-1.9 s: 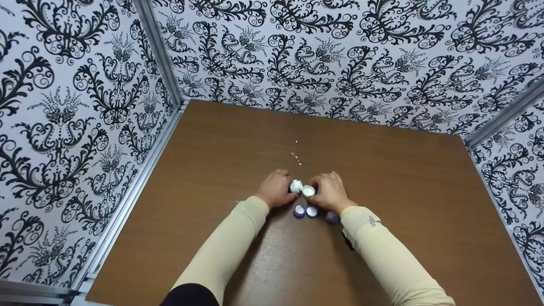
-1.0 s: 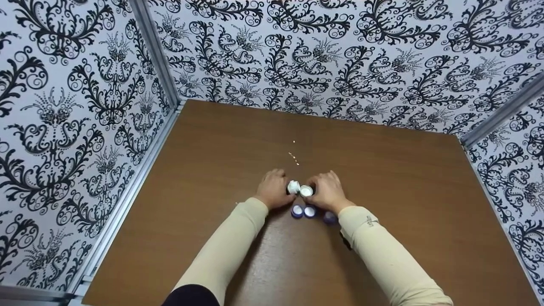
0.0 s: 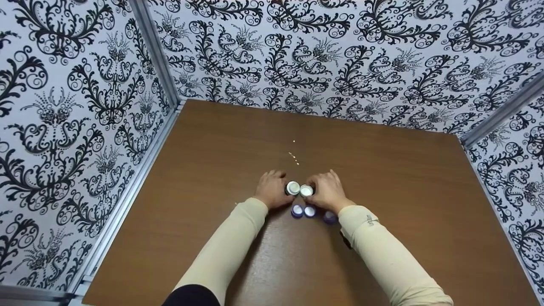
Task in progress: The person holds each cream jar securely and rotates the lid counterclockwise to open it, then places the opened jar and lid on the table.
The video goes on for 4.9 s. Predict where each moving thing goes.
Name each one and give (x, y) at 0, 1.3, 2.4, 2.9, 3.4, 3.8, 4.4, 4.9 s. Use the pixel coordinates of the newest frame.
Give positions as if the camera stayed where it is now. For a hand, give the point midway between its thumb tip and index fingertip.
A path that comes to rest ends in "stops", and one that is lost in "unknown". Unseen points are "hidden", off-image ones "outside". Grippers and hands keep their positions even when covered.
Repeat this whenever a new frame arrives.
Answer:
left hand: (291, 191) (289, 195) (282, 194) (269, 193) (271, 193) (271, 193) (271, 196) (274, 200)
right hand: (309, 195) (309, 194) (309, 194) (309, 195) (308, 192) (294, 197) (278, 195) (275, 193)

